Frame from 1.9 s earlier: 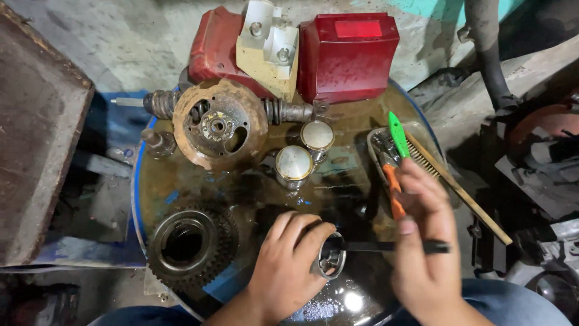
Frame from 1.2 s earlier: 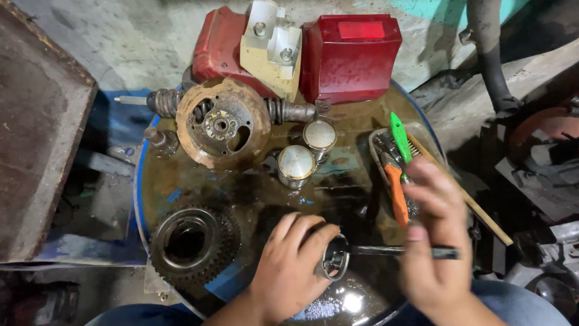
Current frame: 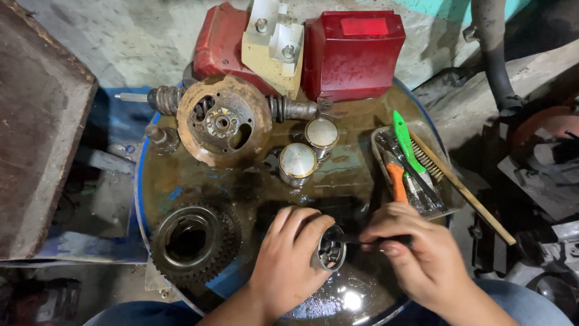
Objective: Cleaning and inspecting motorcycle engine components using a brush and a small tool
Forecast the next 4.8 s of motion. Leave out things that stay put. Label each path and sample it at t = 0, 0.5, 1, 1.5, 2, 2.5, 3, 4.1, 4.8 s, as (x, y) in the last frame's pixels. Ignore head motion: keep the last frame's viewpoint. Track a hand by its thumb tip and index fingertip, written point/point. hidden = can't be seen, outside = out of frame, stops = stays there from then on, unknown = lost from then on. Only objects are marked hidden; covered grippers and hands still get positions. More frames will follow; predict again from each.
hollow silver piston: (328, 248) (325, 247) (321, 242) (316, 237) (315, 239) (321, 251) (321, 248) (330, 256) (327, 255)
thin black brush: (371, 239) (380, 239) (372, 239) (356, 261) (376, 260) (366, 263) (377, 287) (362, 289) (359, 291)
left hand: (329, 253)/(331, 220) (331, 245)/(328, 220) (325, 242)/(322, 214) (324, 239)/(317, 212) (325, 240)/(317, 215) (333, 253)/(325, 224) (334, 257)/(325, 224) (335, 268)/(337, 232) (324, 269)/(332, 228)
right hand: (390, 249)/(365, 241) (412, 245)/(377, 241) (397, 240)/(379, 232) (364, 278)/(348, 262) (389, 272)/(373, 258) (374, 270)/(356, 262) (381, 307)/(363, 289) (361, 304)/(348, 286) (364, 312)/(348, 294)

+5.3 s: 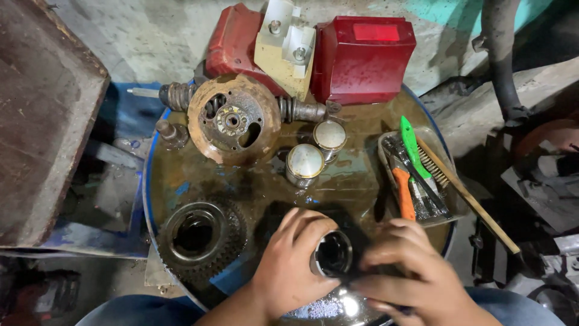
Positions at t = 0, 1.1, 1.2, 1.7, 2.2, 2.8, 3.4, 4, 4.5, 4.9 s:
right hand: (371, 307)/(352, 286) (388, 312)/(376, 292) (363, 303)/(348, 282) (380, 309)/(400, 270) (362, 301)/(376, 270) (356, 298)/(370, 269) (362, 303)/(351, 279) (367, 302)/(349, 282) (381, 301)/(405, 281) (358, 307)/(368, 273)

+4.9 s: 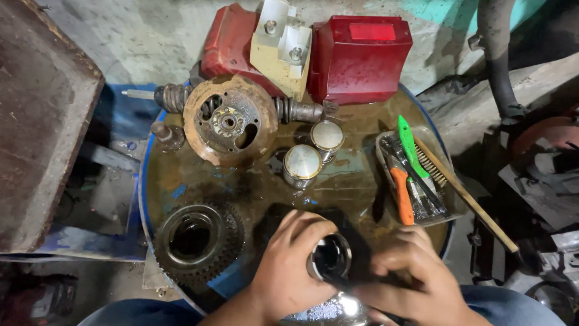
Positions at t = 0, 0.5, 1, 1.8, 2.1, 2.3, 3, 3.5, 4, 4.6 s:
thin black brush: (364, 297) (375, 303) (366, 295) (367, 295) (362, 296) (369, 305) (376, 298) (367, 290) (385, 298) (370, 300)
right hand: (359, 309)/(368, 274) (381, 312)/(416, 290) (363, 300)/(392, 266) (365, 307)/(376, 270) (368, 314)/(355, 285) (376, 308)/(401, 277) (399, 324)/(383, 297) (372, 302)/(356, 280) (388, 307)/(420, 280) (377, 320)/(381, 290)

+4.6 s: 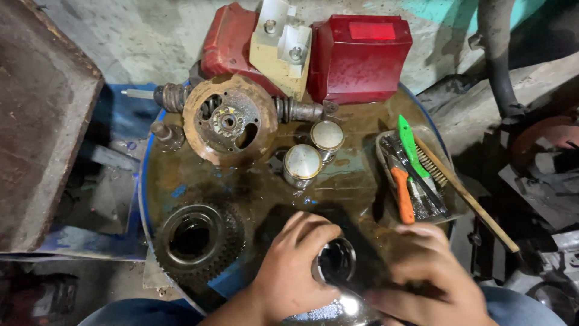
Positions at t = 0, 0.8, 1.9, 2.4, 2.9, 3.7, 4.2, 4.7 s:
thin black brush: (371, 301) (380, 298) (374, 289) (378, 304) (362, 296) (377, 307) (363, 300) (369, 302)
left hand: (333, 280)/(338, 235) (344, 270)/(337, 235) (337, 264)/(335, 230) (336, 272)/(337, 233) (330, 268)/(335, 230) (341, 276)/(338, 235) (331, 270)/(336, 232) (334, 275)/(339, 235)
right hand: (378, 320)/(382, 290) (391, 318)/(379, 291) (386, 304)/(360, 280) outside/(378, 298) (361, 308)/(344, 282) (389, 323)/(383, 299) (364, 324)/(361, 312) (369, 321)/(362, 300)

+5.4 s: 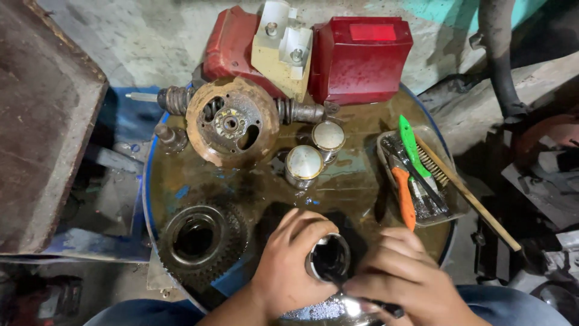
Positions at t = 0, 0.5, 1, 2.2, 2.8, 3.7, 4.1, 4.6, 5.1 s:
thin black brush: (362, 293) (372, 306) (363, 294) (376, 266) (389, 255) (374, 251) (370, 254) (402, 256) (370, 256)
left hand: (333, 264)/(335, 232) (334, 271)/(335, 233) (332, 266)/(337, 233) (344, 268)/(336, 232) (343, 263)/(335, 228) (346, 267)/(340, 231) (345, 274)/(337, 237) (345, 265)/(337, 232) (344, 270)/(337, 232)
right hand: (359, 309)/(346, 287) (390, 320)/(383, 304) (360, 308)/(345, 283) (381, 274)/(366, 264) (410, 261)/(389, 245) (382, 260)/(366, 247) (376, 264)/(354, 254) (422, 264)/(390, 260) (381, 264)/(353, 256)

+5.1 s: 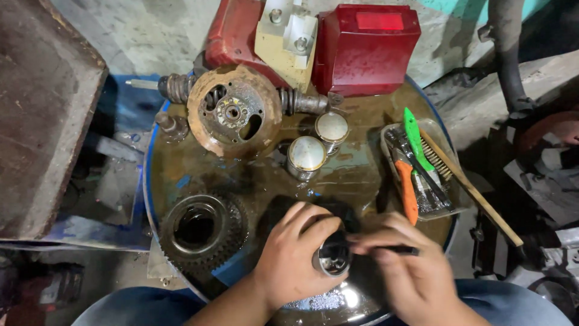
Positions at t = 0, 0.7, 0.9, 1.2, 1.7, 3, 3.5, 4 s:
thin black brush: (373, 247) (371, 245) (405, 252) (395, 255) (379, 252) (404, 263) (372, 251) (405, 262)
right hand: (384, 256)/(356, 247) (380, 252)/(350, 246) (426, 262)/(384, 255) (410, 265)/(368, 258) (388, 263)/(353, 255) (419, 277)/(380, 260) (377, 261)/(348, 249) (407, 268)/(379, 257)

